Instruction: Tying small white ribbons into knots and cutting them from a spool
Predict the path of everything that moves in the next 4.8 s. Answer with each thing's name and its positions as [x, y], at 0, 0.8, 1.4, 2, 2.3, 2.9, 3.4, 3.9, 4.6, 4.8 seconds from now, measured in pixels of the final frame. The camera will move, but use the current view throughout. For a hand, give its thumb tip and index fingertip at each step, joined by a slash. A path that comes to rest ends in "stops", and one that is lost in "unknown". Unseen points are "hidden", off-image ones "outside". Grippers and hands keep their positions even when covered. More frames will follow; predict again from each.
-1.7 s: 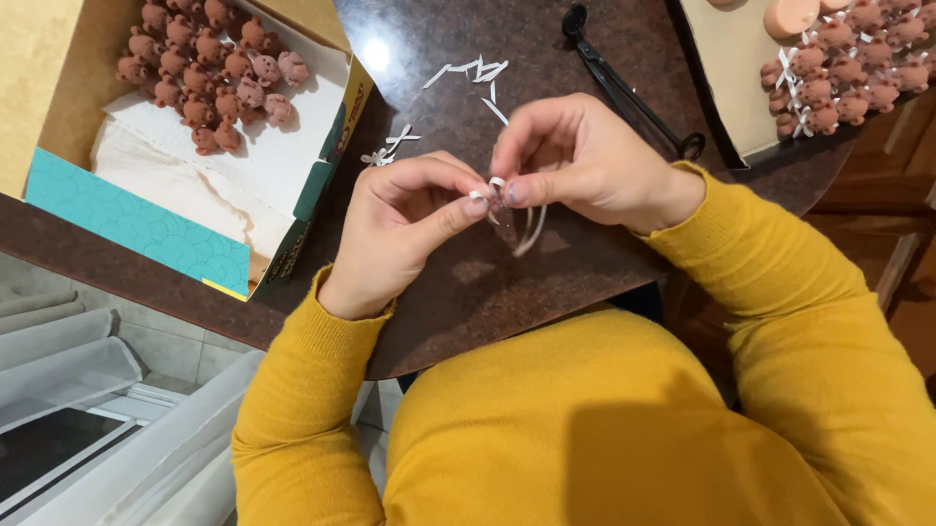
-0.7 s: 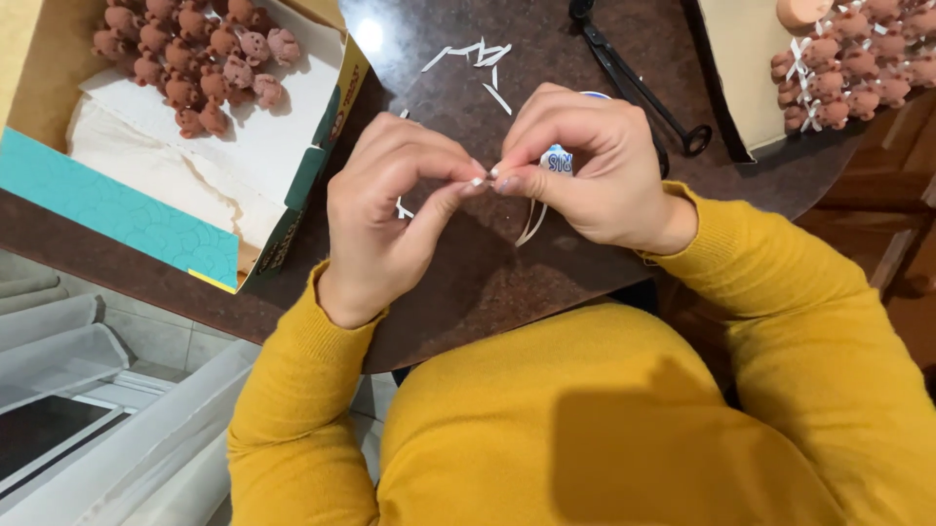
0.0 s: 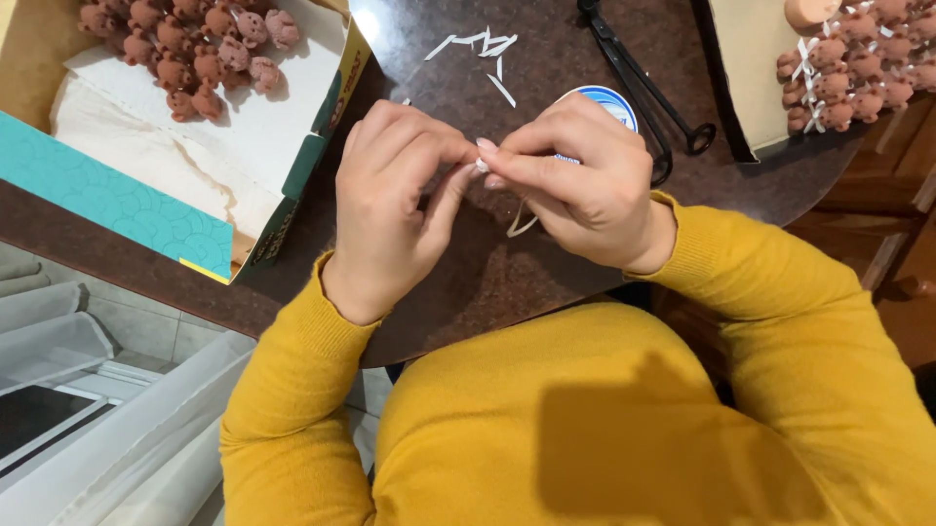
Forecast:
thin white ribbon: [481, 167] [486, 162] [485, 155] [498, 147] [498, 143] [491, 153] [496, 163] [509, 161] [501, 160] [499, 167]
left hand: [478, 154]/[469, 165] [492, 164]/[484, 169] [492, 155]/[490, 166] [501, 168]/[496, 157] [493, 159]/[484, 154] [486, 157]/[482, 157] [494, 169]/[492, 159] [499, 193]/[489, 175] [499, 182]/[488, 156] [499, 183]/[490, 168]
right hand: [490, 166]/[479, 153] [490, 166]/[487, 153] [487, 157]/[493, 158] [514, 143]/[518, 146] [517, 141]/[514, 143] [501, 157]/[494, 140] [505, 171]/[503, 159] [522, 153]/[526, 153] [503, 163]/[511, 155] [500, 169]/[507, 160]

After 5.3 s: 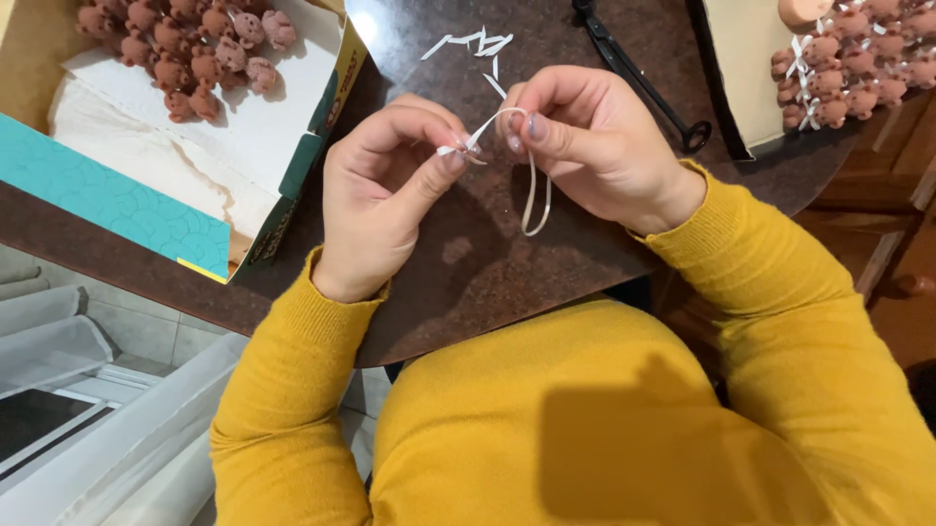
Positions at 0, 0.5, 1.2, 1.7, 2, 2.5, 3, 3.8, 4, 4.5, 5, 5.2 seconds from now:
thin white ribbon: [475, 140] [491, 151] [495, 195] [501, 185] [502, 180] [496, 182] [495, 166] [498, 171] [490, 180] [481, 187] stops
left hand: [465, 153]/[454, 151] [484, 156]/[479, 155] [494, 202]/[493, 198] [495, 186]/[488, 182] [490, 185]/[486, 181] [481, 176]/[483, 173] [477, 166]/[483, 158] [487, 174]/[477, 180] [480, 171]/[474, 185] [485, 198]/[476, 187] stops
right hand: [518, 127]/[522, 130] [503, 158]/[499, 142] [494, 209]/[494, 154] [501, 187]/[509, 178] [515, 166]/[504, 169] [491, 175]/[509, 178] [492, 166]/[501, 165] [500, 163]/[496, 160] [511, 168]/[487, 162] [492, 175]/[480, 160] stops

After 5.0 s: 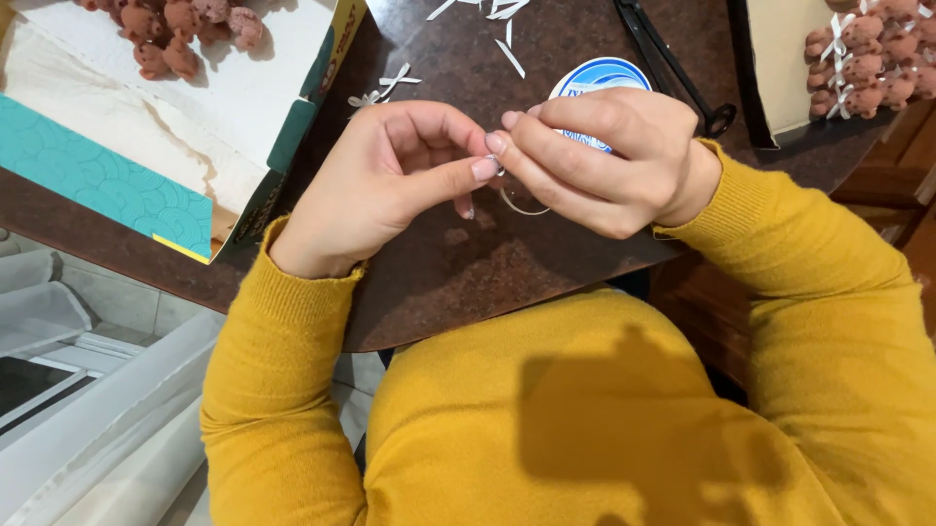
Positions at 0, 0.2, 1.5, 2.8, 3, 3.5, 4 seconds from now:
thin white ribbon: [500, 171] [499, 171] [509, 146] [503, 148] [502, 144] [508, 142] [512, 141]
left hand: [496, 168]/[489, 163] [498, 170]/[486, 161] [506, 161]/[466, 105] [497, 150]/[498, 135] [493, 148]/[490, 136] [497, 151]/[494, 139] [492, 150]/[486, 115]
right hand: [514, 141]/[495, 138] [513, 149]/[495, 138] [505, 135]/[520, 137] [515, 145]/[509, 133] [510, 141]/[511, 117] [519, 144]/[520, 129] [532, 131]/[537, 133]

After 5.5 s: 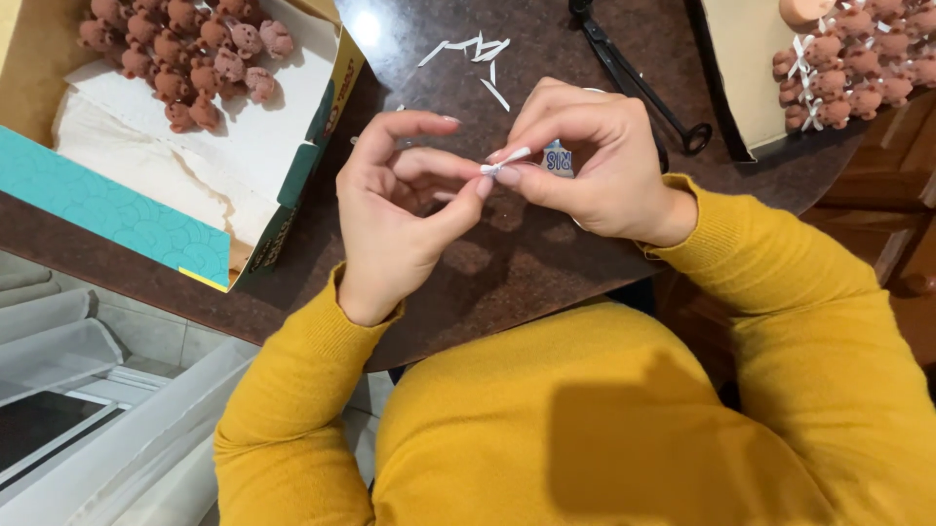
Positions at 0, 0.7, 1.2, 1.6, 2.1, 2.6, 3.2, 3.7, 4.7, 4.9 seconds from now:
thin white ribbon: [500, 165] [510, 164] [497, 196] [491, 203] [499, 203] [507, 225] [498, 187] [504, 177] [501, 183] [496, 177]
left hand: [491, 181]/[453, 133] [481, 176]/[484, 164] [466, 172]/[475, 184] [478, 185]/[479, 196] [474, 184]/[475, 195] [510, 245]/[492, 233] [487, 186]/[478, 198] [501, 205]/[493, 210] [487, 180]/[491, 181] [477, 173]/[479, 181]
right hand: [491, 169]/[498, 163] [511, 166]/[522, 168] [505, 191]/[499, 180] [508, 206]/[491, 183] [495, 198]/[503, 192] [510, 235]/[513, 229] [496, 195]/[506, 188] [494, 188]/[512, 184] [495, 201]/[509, 180] [509, 173]/[504, 151]

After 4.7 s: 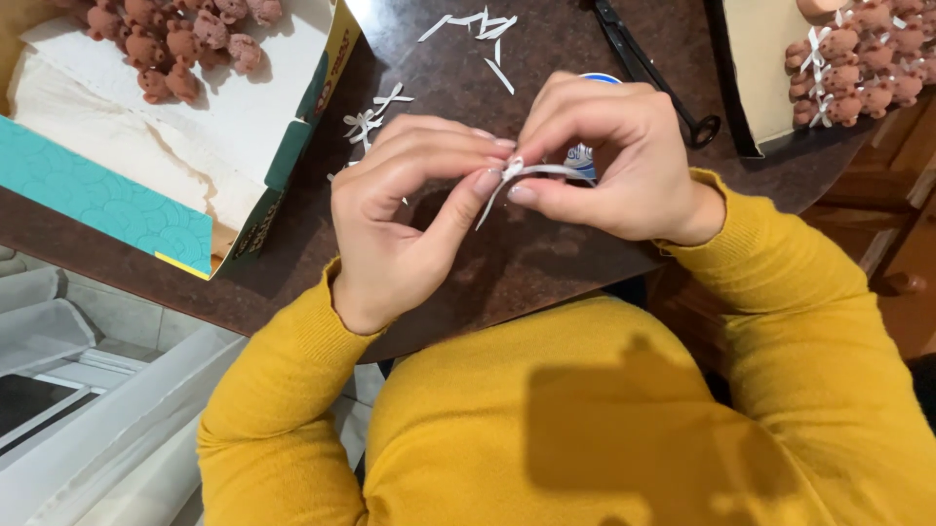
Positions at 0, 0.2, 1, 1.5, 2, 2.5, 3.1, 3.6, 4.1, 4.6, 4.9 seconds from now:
thin white ribbon: [513, 169] [508, 163] [510, 173] [514, 160] [518, 158] [529, 144] [516, 146] [514, 154] [520, 153] [535, 148] [534, 144]
left hand: [500, 166]/[504, 167] [490, 159]/[492, 167] [491, 163]/[494, 179] [493, 162]/[489, 161] [501, 160]/[462, 121] [515, 161]/[504, 166] [498, 154]/[494, 154] [505, 166]/[496, 172] [499, 159]/[494, 166] [505, 169]/[506, 170] [501, 174]/[505, 175]
right hand: [505, 189]/[521, 167] [521, 159]/[518, 136] [526, 161]/[532, 166] [510, 177]/[526, 160] [511, 176]/[504, 152] [525, 150]/[526, 139] [513, 163]/[516, 157] [511, 162]/[509, 152] [517, 167]/[518, 153] [528, 157]/[522, 153] [527, 152]/[525, 149]

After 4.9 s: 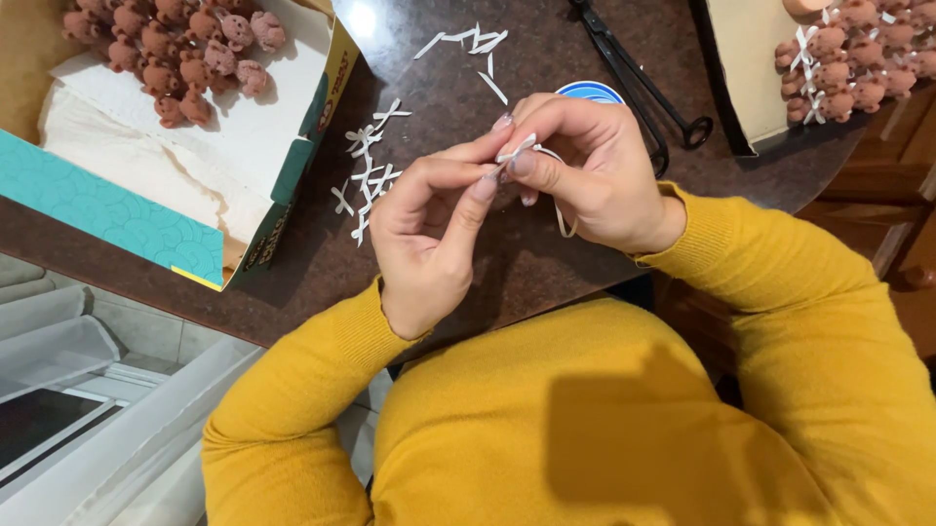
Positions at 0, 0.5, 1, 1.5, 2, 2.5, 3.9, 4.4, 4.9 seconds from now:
thin white ribbon: [518, 152] [515, 159] [482, 162] [486, 165] [493, 167] [497, 169] [497, 215] [498, 238] [480, 219]
left hand: [487, 183]/[490, 183] [493, 198]/[478, 144] [493, 176]/[490, 154] [477, 169]/[487, 167] [488, 170]/[491, 171] [487, 174]/[500, 172] [486, 230]/[498, 211] [502, 249]/[496, 241] [471, 231]/[468, 228]
right hand: [512, 160]/[511, 157] [510, 166]/[508, 163] [507, 156]/[501, 160] [501, 169]/[502, 169] [495, 168]/[492, 153] [502, 165]/[499, 154] [497, 215]/[519, 221] [498, 240]/[517, 239] [488, 268]/[506, 240]

